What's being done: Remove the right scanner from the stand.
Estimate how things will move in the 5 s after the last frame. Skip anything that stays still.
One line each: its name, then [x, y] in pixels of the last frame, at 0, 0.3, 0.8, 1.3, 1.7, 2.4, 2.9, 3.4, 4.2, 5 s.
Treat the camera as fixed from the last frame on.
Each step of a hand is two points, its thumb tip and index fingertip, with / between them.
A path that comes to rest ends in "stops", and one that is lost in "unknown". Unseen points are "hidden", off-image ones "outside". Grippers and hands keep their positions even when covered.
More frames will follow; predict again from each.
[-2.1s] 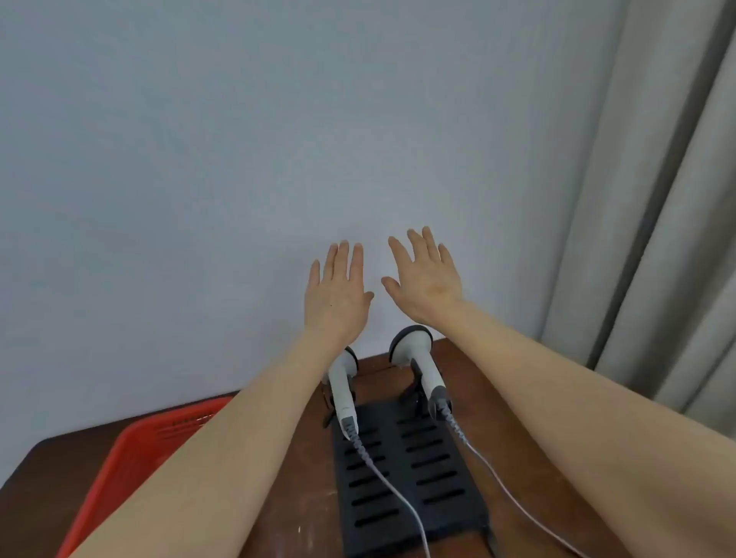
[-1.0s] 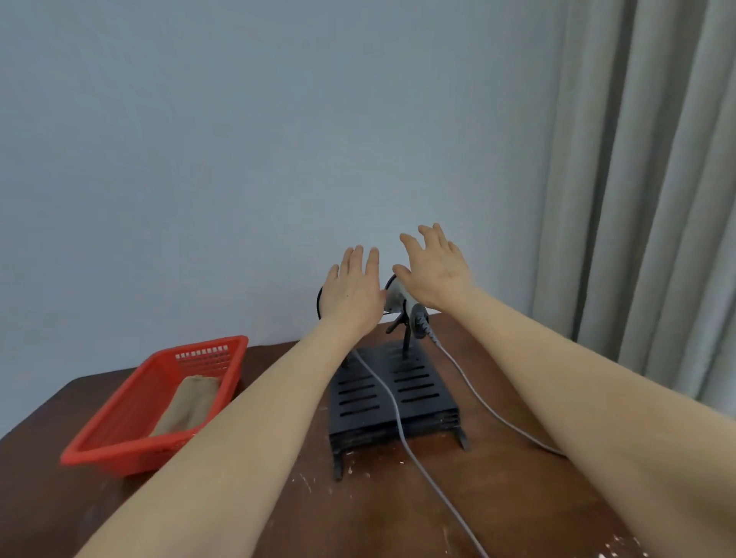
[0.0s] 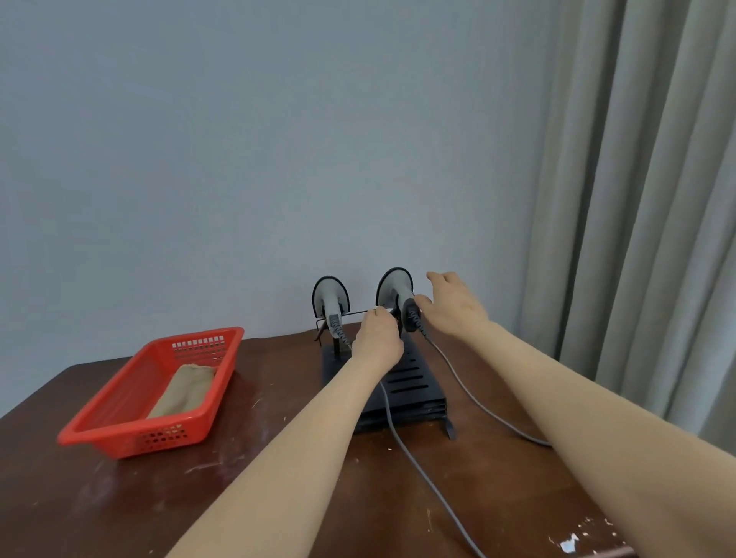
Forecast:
gray corded barcode scanner: [403, 295] [403, 295] [400, 293] [401, 293] [399, 293] [400, 291] [400, 290] [402, 287] [413, 274] [415, 266]
left hand: [396, 336]/[383, 317] [398, 338]/[376, 324] [404, 337]/[381, 325] [406, 335]/[383, 329] [400, 331]/[384, 333] [398, 332]/[387, 333] [400, 332]/[388, 333] [400, 332]/[388, 333] [398, 333]/[384, 333] [397, 331]/[376, 318]
right hand: [418, 293]/[430, 272] [408, 282]/[418, 279] [399, 293]/[408, 294] [398, 292]/[407, 292] [394, 299]/[407, 286] [395, 294]/[404, 285] [397, 293]/[406, 284] [398, 291]/[407, 283] [412, 278]/[413, 281] [418, 275]/[416, 272]

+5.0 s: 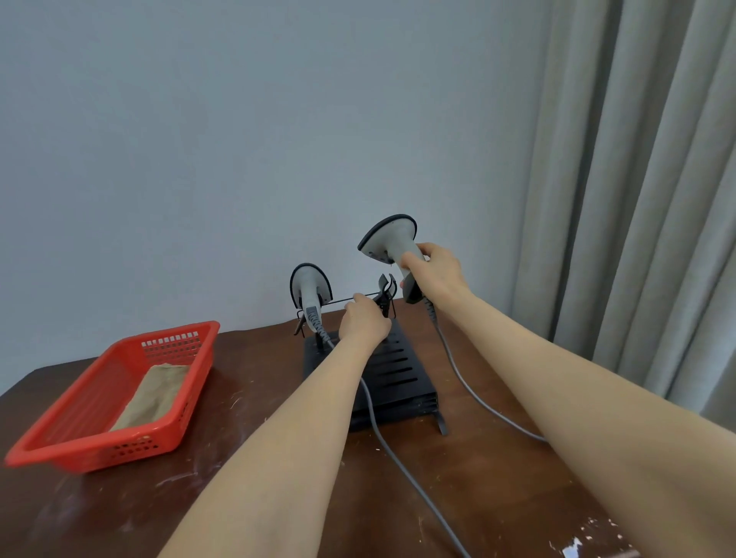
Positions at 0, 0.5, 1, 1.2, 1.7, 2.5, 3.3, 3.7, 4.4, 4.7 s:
gray corded barcode scanner: [401, 250] [397, 258] [378, 298] [384, 306] [388, 320] [390, 322] [390, 322] [382, 322] [370, 321] [368, 320]
left hand: [384, 320]/[362, 307] [383, 280]/[382, 288] [365, 296]/[373, 309] [369, 303]/[379, 319] [356, 316]/[365, 345] [290, 300]/[294, 300] [282, 302]/[286, 302] [270, 298]/[297, 299] [246, 286]/[299, 295] [248, 282]/[303, 293]
right hand: [404, 260]/[402, 256] [413, 274]/[404, 266] [387, 325]/[384, 313] [369, 327]/[373, 332] [372, 334]/[376, 345] [375, 335]/[378, 346] [374, 340]/[376, 349] [364, 324]/[360, 345] [341, 331]/[349, 345] [340, 329]/[347, 345]

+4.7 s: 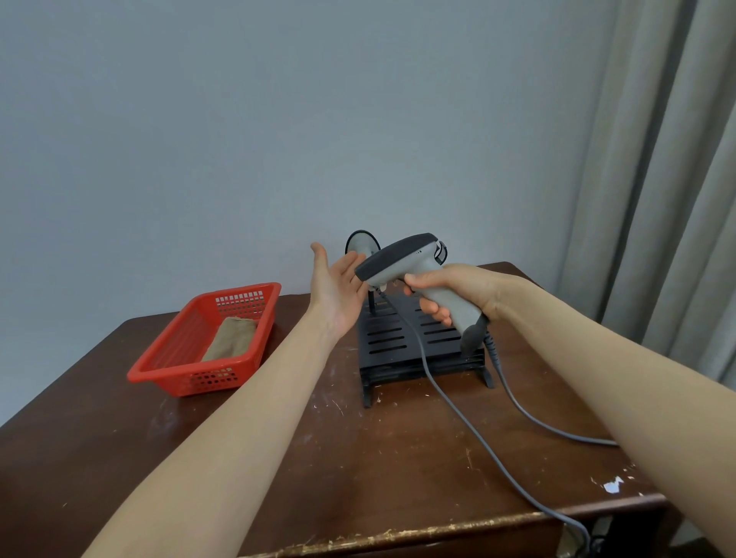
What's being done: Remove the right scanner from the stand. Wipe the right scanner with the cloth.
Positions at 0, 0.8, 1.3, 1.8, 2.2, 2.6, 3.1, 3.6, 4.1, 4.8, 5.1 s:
gray corded barcode scanner: [427, 273] [422, 272] [415, 271] [394, 263] [344, 274] [333, 285] [335, 283] [381, 263] [469, 257] [443, 257] [432, 257]
tan cloth: [230, 338] [230, 338] [230, 338] [230, 338] [230, 338] [241, 341] [243, 333] [288, 246] [431, 261] [451, 276] [456, 275]
left hand: [317, 239]/[362, 254] [303, 243]/[348, 258] [297, 243]/[340, 258] [296, 266]/[325, 272] [253, 314]/[264, 309] [241, 338]/[225, 331] [231, 319]/[219, 319] [273, 237]/[274, 253] [424, 250]/[428, 253] [433, 258]/[455, 262] [447, 263]/[466, 268]
right hand: [401, 279]/[406, 295] [397, 280]/[405, 296] [388, 276]/[394, 295] [371, 269]/[378, 277] [330, 287]/[332, 287] [321, 295]/[323, 297] [323, 294]/[325, 294] [369, 271]/[366, 273] [451, 244]/[440, 260] [450, 248]/[438, 264] [458, 247]/[443, 262]

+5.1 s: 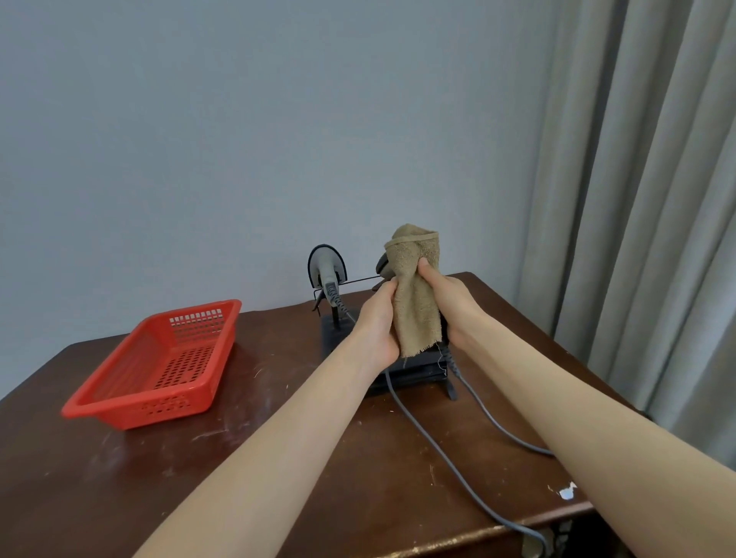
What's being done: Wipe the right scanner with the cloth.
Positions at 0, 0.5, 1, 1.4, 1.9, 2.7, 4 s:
gray corded barcode scanner: [391, 272] [392, 269] [387, 272] [392, 276] [407, 271] [401, 281] [401, 283]
tan cloth: [415, 289] [415, 283] [422, 286] [462, 269] [447, 279] [442, 300] [435, 303]
left hand: [405, 278]/[423, 282] [410, 267]/[436, 275] [405, 272]/[423, 284] [410, 273]/[415, 285] [422, 272]/[430, 279] [429, 320]/[429, 295] [427, 329]/[428, 303]
right hand: [415, 262]/[402, 277] [414, 256]/[416, 262] [428, 260]/[418, 267] [463, 241]/[464, 244] [430, 265]/[424, 273] [424, 296]/[414, 286] [418, 299]/[406, 295]

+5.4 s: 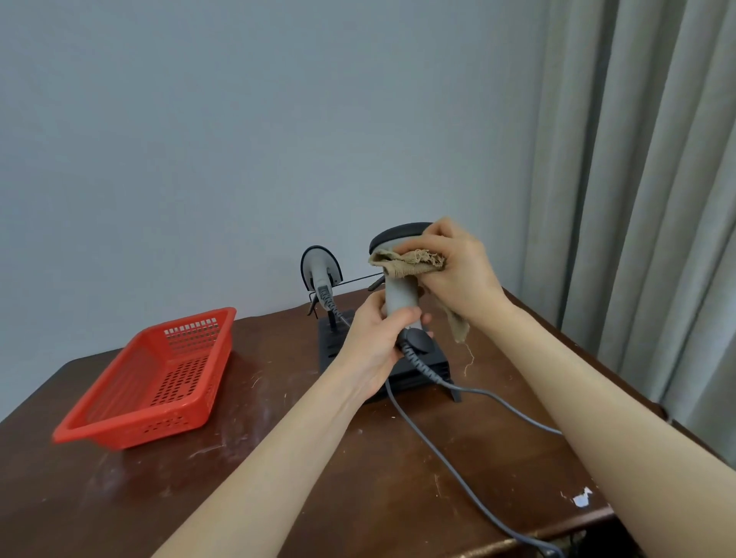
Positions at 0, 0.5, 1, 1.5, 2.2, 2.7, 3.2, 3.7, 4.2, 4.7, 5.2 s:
tan cloth: [420, 267] [415, 284] [423, 299] [425, 282] [428, 302] [441, 309] [437, 297] [441, 288] [442, 285] [454, 333] [443, 310]
left hand: [420, 309]/[416, 289] [417, 306]/[417, 285] [418, 309]/[417, 292] [416, 312]/[411, 293] [415, 329]/[409, 297] [418, 329]/[420, 300] [424, 326]/[422, 294] [425, 321]/[421, 292] [425, 315]/[422, 288] [391, 284]/[414, 288] [391, 289]/[404, 292]
right hand: [413, 265]/[393, 248] [409, 280]/[383, 266] [413, 296]/[389, 289] [415, 282]/[396, 276] [409, 303]/[395, 292] [415, 294]/[402, 282] [420, 277]/[410, 267] [423, 265]/[407, 257] [422, 263]/[413, 251] [424, 320]/[413, 312] [422, 292]/[419, 285]

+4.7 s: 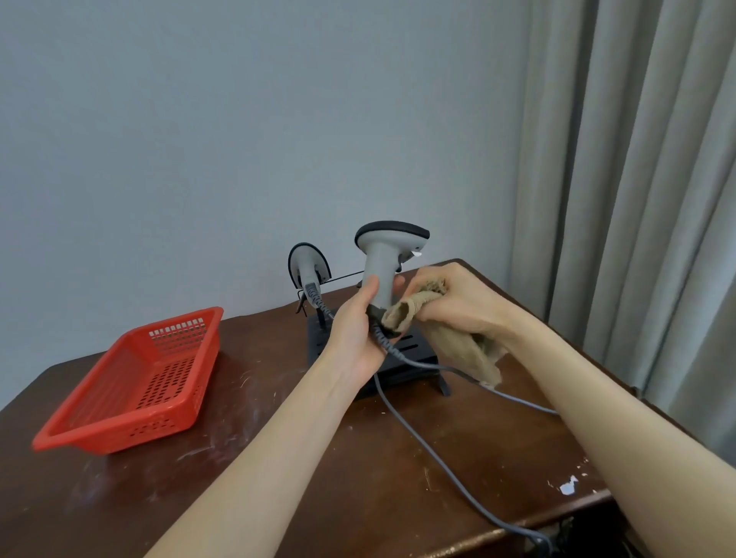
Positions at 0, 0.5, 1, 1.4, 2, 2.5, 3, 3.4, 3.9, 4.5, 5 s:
gray corded barcode scanner: [382, 267] [382, 270] [386, 268] [391, 275] [400, 274] [408, 275] [405, 280] [411, 277] [414, 273] [412, 270] [409, 269]
tan cloth: [440, 328] [430, 305] [423, 291] [425, 300] [437, 305] [451, 308] [441, 304] [436, 285] [424, 264] [425, 267] [439, 311]
left hand: [378, 281]/[401, 284] [377, 286]/[391, 288] [381, 283]/[399, 287] [376, 279]/[404, 286] [434, 286]/[400, 275] [440, 313]/[423, 284] [443, 326]/[432, 291] [444, 326]/[428, 285] [449, 328]/[428, 275] [444, 328]/[413, 272] [434, 334]/[418, 276]
right hand: [410, 315]/[400, 308] [409, 288]/[405, 281] [413, 271]/[411, 262] [410, 276]/[405, 270] [399, 270]/[412, 261] [421, 279]/[424, 278] [430, 299]/[408, 298] [432, 284]/[412, 275] [420, 267]/[407, 256] [437, 262]/[415, 257] [412, 311]/[407, 313]

